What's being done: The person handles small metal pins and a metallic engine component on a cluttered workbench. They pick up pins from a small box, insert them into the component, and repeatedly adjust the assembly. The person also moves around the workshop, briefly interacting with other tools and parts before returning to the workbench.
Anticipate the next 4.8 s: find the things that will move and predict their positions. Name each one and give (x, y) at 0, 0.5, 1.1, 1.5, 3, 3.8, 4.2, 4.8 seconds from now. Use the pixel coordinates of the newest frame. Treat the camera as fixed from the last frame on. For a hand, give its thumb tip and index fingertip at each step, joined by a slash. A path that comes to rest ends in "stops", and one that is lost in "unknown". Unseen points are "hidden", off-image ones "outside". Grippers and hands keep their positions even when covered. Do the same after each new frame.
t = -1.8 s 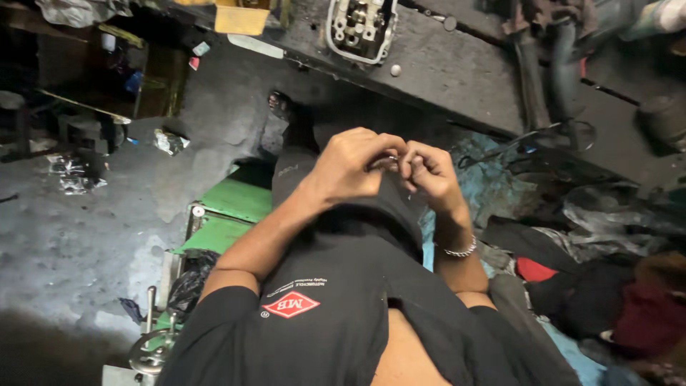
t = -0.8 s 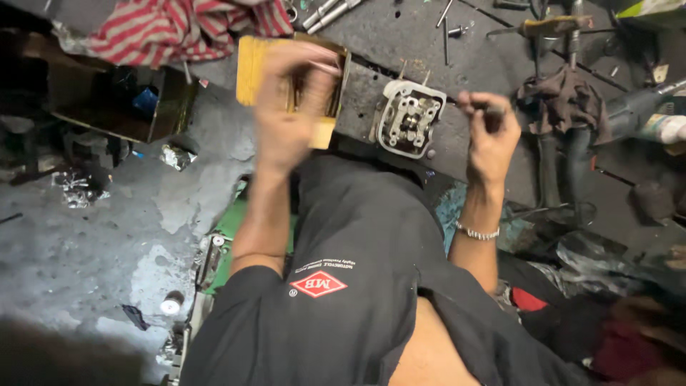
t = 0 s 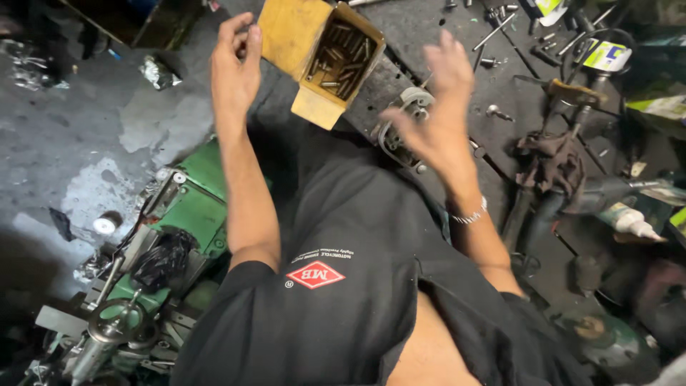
green and white valve guide box: (338, 59) (338, 44) (342, 51) (336, 42) outside outside outside outside
left hand: (257, 28)/(245, 12) (310, 60)/(289, 33) (357, 94)/(363, 54) (343, 74)/(356, 21) (302, 5)/outside outside outside (383, 1)/outside
right hand: (390, 113)/(431, 50) (348, 82)/(372, 30) (463, 109)/(468, 101) (473, 134)/(479, 126) (472, 113)/(473, 105) (453, 96)/(453, 86) (443, 95)/(441, 84) (442, 93)/(441, 81)

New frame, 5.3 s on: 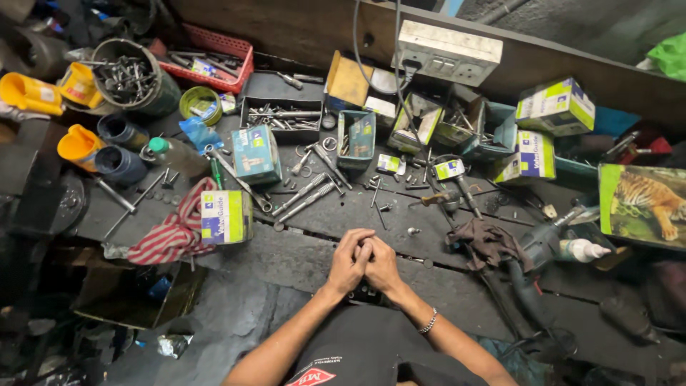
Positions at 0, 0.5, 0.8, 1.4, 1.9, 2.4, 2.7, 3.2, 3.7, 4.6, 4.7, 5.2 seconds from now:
left hand: (369, 245)/(370, 233) (370, 244)/(370, 236) (366, 243)/(367, 237) (366, 241)/(368, 238) (366, 243)/(368, 239) (365, 245)/(367, 242) (363, 249)/(364, 246) (361, 249)/(361, 247) (364, 246)/(365, 244) (369, 243)/(368, 238) stops

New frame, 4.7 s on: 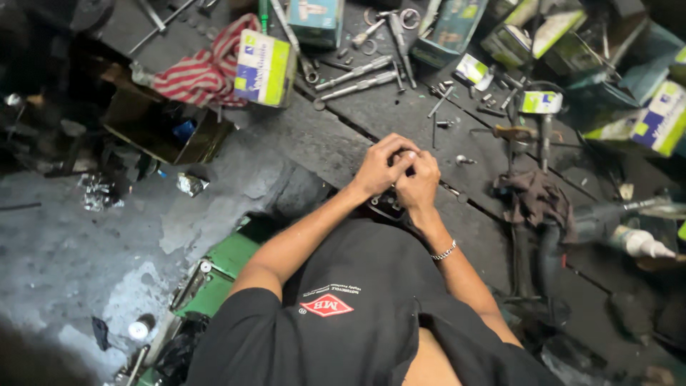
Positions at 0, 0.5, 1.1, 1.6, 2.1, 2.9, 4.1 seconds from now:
green and white valve guide box: (265, 70) (265, 70) (265, 70) (264, 49) (269, 60) (348, 126) (348, 129)
left hand: (413, 156)/(414, 150) (415, 154)/(416, 147) (416, 150)/(418, 142) (288, 63)/(225, 11) (293, 78)/(232, 19) (371, 128)/(359, 87) (355, 108)/(342, 90)

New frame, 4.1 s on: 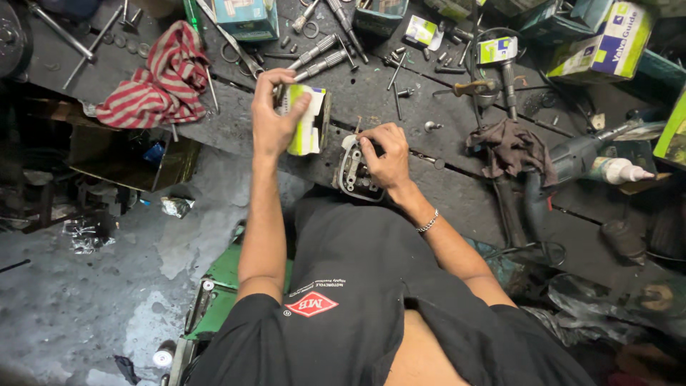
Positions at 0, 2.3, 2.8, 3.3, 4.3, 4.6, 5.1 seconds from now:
green and white valve guide box: (307, 119) (305, 121) (305, 121) (305, 121) (304, 102) (272, 124) (285, 164)
right hand: (363, 141)/(361, 138) (365, 133)/(363, 130) (366, 138)/(365, 136) (366, 140)/(365, 138) (368, 132)/(366, 130) (378, 133)/(377, 127) (390, 169)/(386, 159)

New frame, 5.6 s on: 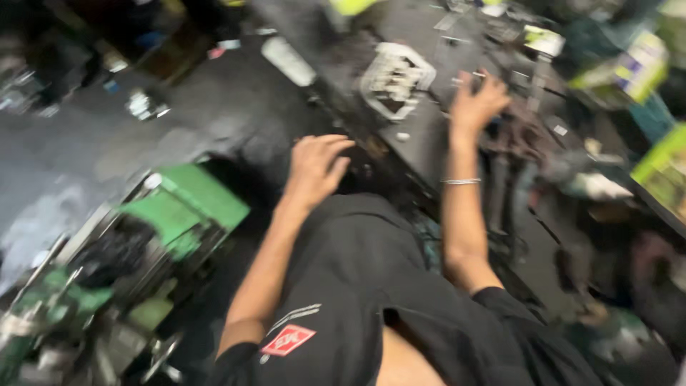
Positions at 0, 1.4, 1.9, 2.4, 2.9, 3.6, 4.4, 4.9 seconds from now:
left hand: (346, 162)/(349, 146) outside outside outside outside outside outside outside
right hand: (468, 59)/(489, 58) outside outside outside outside outside outside outside

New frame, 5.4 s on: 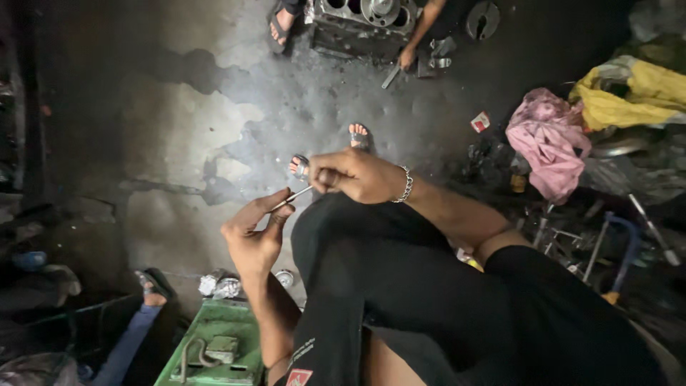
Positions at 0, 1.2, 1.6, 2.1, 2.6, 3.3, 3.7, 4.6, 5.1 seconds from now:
steel engine valve: (302, 192) (253, 189) (259, 177) (262, 158) (188, 92) (292, 96) (288, 103) (85, 134) outside
small metal valve guide sleeve: (279, 205) (222, 190) (239, 174) (241, 159) (266, 150) (288, 143) (272, 123) (76, 170) outside
left hand: (296, 207)/(289, 191) (249, 191)/(213, 164) (244, 167)/(231, 156) (264, 178)/(239, 132) (339, 327)/(348, 306) (296, 143)/(290, 136) (282, 115)/(275, 112) (83, 156)/(66, 156) outside
right hand: (321, 185)/(325, 190) (281, 197)/(275, 204) (286, 184)/(281, 191) (288, 156)/(282, 153) (236, 124)/(225, 119) (282, 72)/(288, 89) (294, 79)/(306, 86) (73, 98)/(106, 110) outside/(17, 77)

